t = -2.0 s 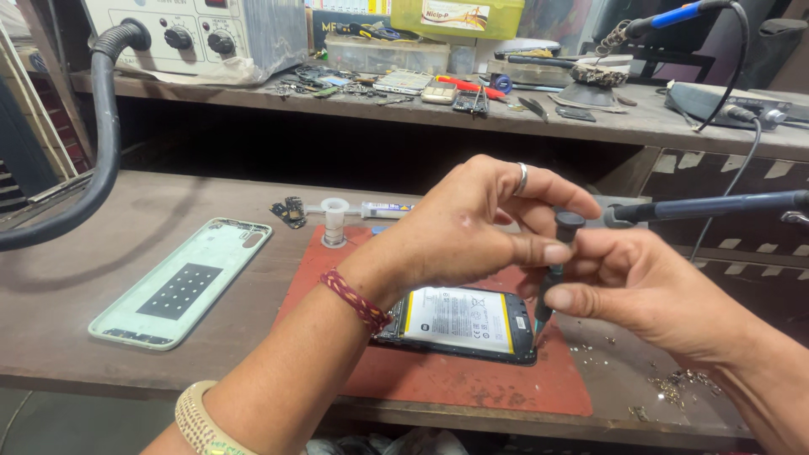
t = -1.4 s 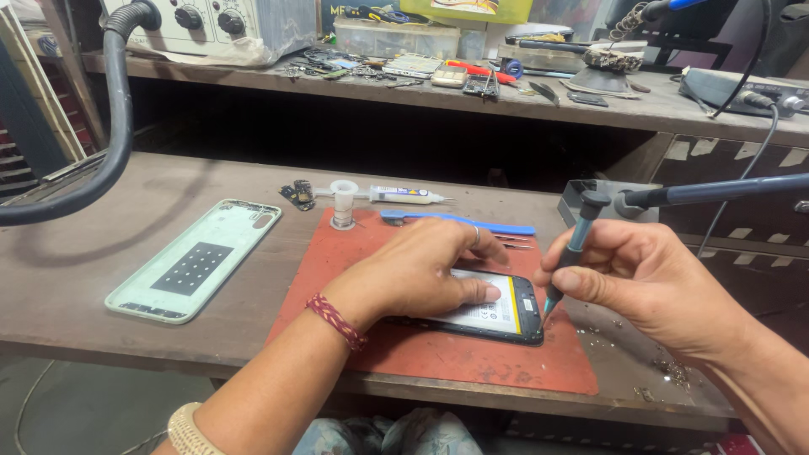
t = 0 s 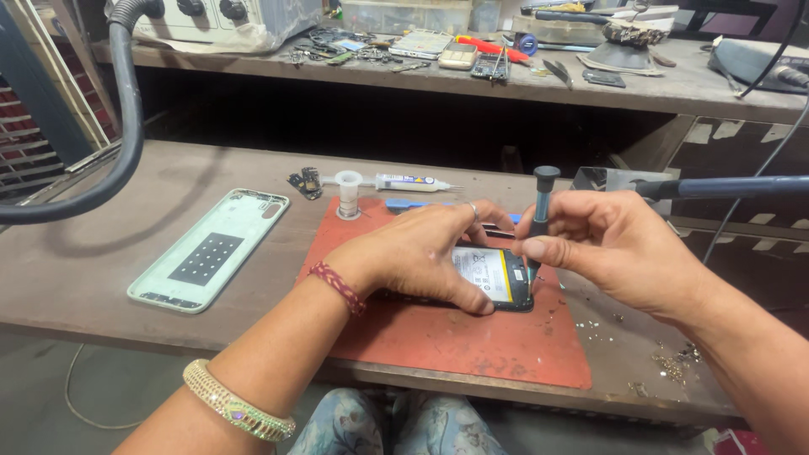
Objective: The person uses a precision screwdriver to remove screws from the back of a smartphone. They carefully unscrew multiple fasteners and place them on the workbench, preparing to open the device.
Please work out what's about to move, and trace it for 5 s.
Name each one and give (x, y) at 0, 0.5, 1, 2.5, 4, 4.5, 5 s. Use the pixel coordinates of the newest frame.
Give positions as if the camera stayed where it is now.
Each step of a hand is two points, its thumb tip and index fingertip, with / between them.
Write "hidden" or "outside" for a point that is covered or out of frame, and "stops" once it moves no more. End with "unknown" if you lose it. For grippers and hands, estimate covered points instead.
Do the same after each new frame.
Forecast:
left hand: (480, 314)/(508, 226) (478, 297)/(502, 214) (480, 300)/(503, 212) (483, 301)/(499, 225) (485, 288)/(495, 241) (486, 289)/(491, 245) (491, 292)/(492, 247)
right hand: (529, 249)/(519, 237) (540, 231)/(525, 220) (538, 234)/(524, 227) (524, 243)/(524, 211) (535, 242)/(525, 222) (530, 248)/(535, 224) (528, 253)/(546, 232)

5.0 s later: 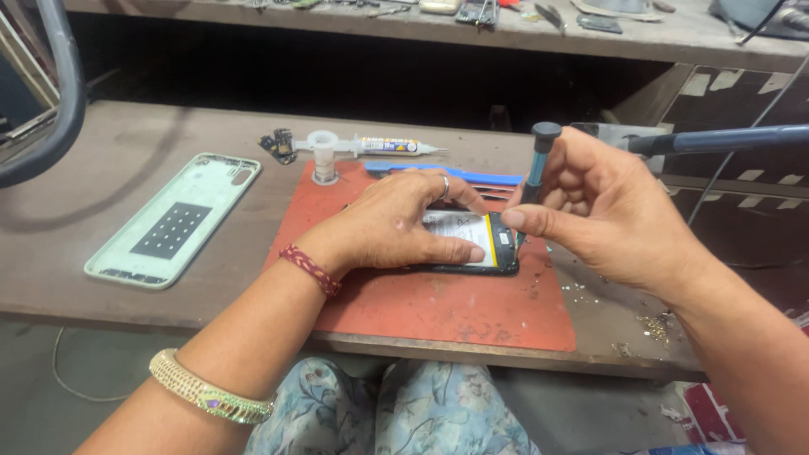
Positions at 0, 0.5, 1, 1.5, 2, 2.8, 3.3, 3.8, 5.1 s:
teal and black precision screwdriver: (531, 190) (533, 187) (528, 196) (533, 193) (536, 190) (539, 191) (549, 198) (553, 187) (544, 199)
left hand: (474, 260)/(477, 213) (473, 262)/(475, 217) (476, 264)/(478, 219) (476, 262)/(476, 219) (473, 262)/(475, 218) (474, 264)/(476, 219) (475, 265)/(477, 218) (473, 233)/(478, 199) (497, 226)/(503, 196)
right hand: (512, 219)/(532, 197) (513, 212)/(524, 188) (505, 221)/(507, 184) (507, 219)/(519, 182) (521, 216)/(512, 192) (528, 220)/(514, 203) (525, 231)/(521, 199) (536, 210)/(528, 197) (510, 230)/(534, 219)

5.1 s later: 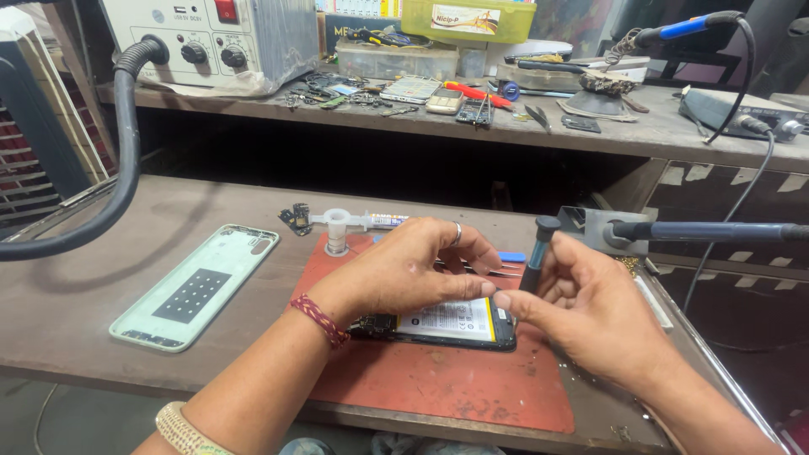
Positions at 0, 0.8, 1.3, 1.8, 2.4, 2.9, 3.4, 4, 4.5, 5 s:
teal and black precision screwdriver: (532, 272) (540, 249) (538, 246) (541, 243) (542, 246) (544, 245) (537, 239) (524, 244) (527, 245) (534, 249)
opened smartphone with exposed battery: (430, 317) (435, 311) (430, 309) (429, 303) (436, 302) (432, 303) (440, 304) stops
left hand: (489, 295)/(495, 268) (465, 336)/(487, 280) (463, 336)/(466, 288) (470, 295)/(497, 269) (476, 299)/(511, 268) (471, 293)/(504, 272) (471, 292)/(497, 279) (483, 300)/(501, 283) (482, 302)/(488, 279) (481, 301)/(487, 283)
right hand: (502, 299)/(525, 290) (524, 259)/(526, 259) (523, 260)/(522, 257) (522, 252)/(528, 254) (521, 256)/(531, 255) (527, 259)/(529, 260) (522, 253)/(527, 251) (511, 259)/(511, 256) (511, 266)/(510, 257) (508, 272)/(539, 268)

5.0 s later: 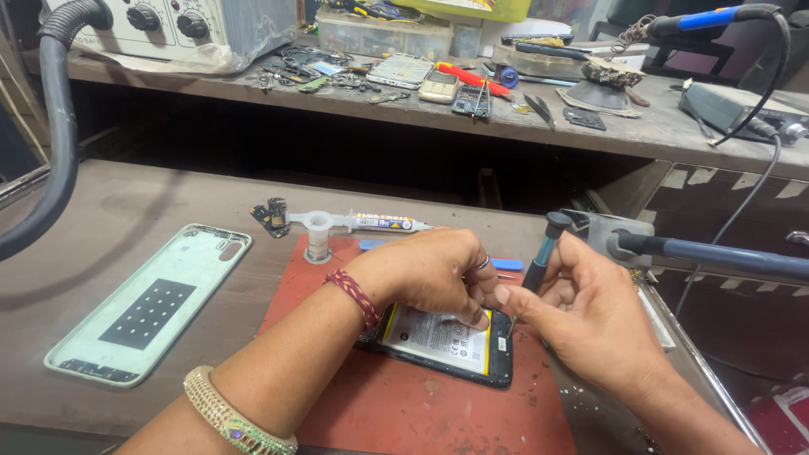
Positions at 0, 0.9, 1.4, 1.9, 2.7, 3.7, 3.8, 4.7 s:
teal and black precision screwdriver: (536, 270) (531, 276) (519, 272) (547, 182) (460, 38) (417, 48) stops
left hand: (474, 328)/(481, 305) (542, 263)/(544, 247) (536, 261)/(541, 243) (475, 182)/(472, 177) (391, 67)/(393, 61) (349, 72)/(361, 65) (347, 81)/(357, 76) (347, 80)/(353, 80)
right hand: (506, 295)/(540, 292) (527, 304)/(502, 282) (507, 296)/(495, 272) (534, 189)/(520, 198) (446, 40)/(447, 50) (407, 49)/(409, 58) (407, 47)/(408, 56) (408, 50)/(414, 56)

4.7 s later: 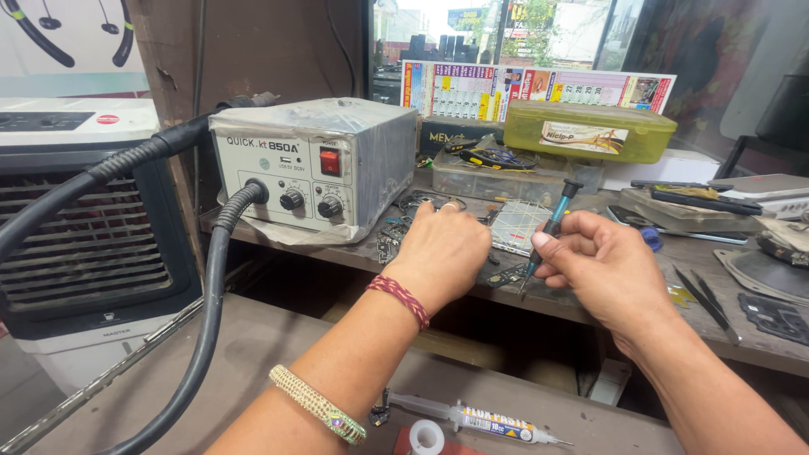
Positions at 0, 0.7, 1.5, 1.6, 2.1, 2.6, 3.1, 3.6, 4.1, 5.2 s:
teal and black precision screwdriver: (546, 235) (607, 289) outside outside outside outside outside outside outside outside
left hand: (463, 253)/(468, 251) (522, 327)/(526, 321) outside outside outside outside outside outside outside outside
right hand: (536, 238)/(541, 237) (595, 299)/(589, 295) outside outside outside outside outside outside outside outside

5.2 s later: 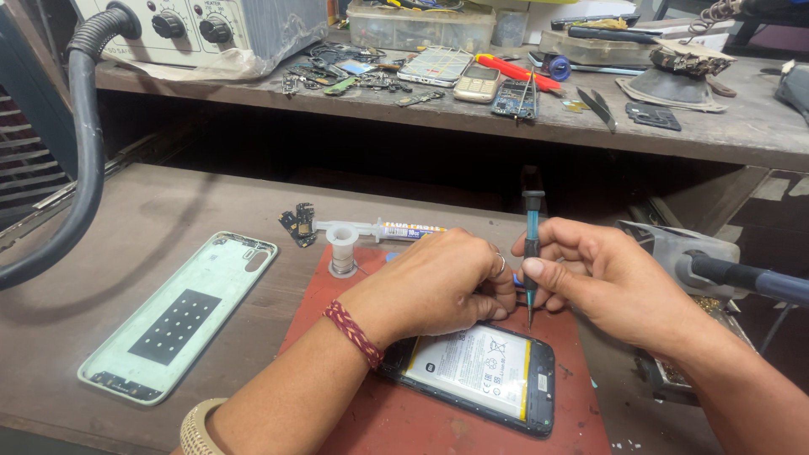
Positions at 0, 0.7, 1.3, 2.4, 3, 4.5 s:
teal and black precision screwdriver: (531, 257) (539, 254) (565, 238) (569, 235) (579, 230) (588, 221)
left hand: (495, 313)/(499, 311) (515, 323)/(521, 322) (520, 330)/(519, 335) (535, 322)/(540, 319) (535, 341)/(552, 329) (551, 365)/(559, 355)
right hand: (526, 266)/(515, 268) (534, 266)/(524, 265) (562, 247)/(548, 240) (568, 245)/(552, 239) (575, 238)/(562, 235) (579, 230)/(571, 226)

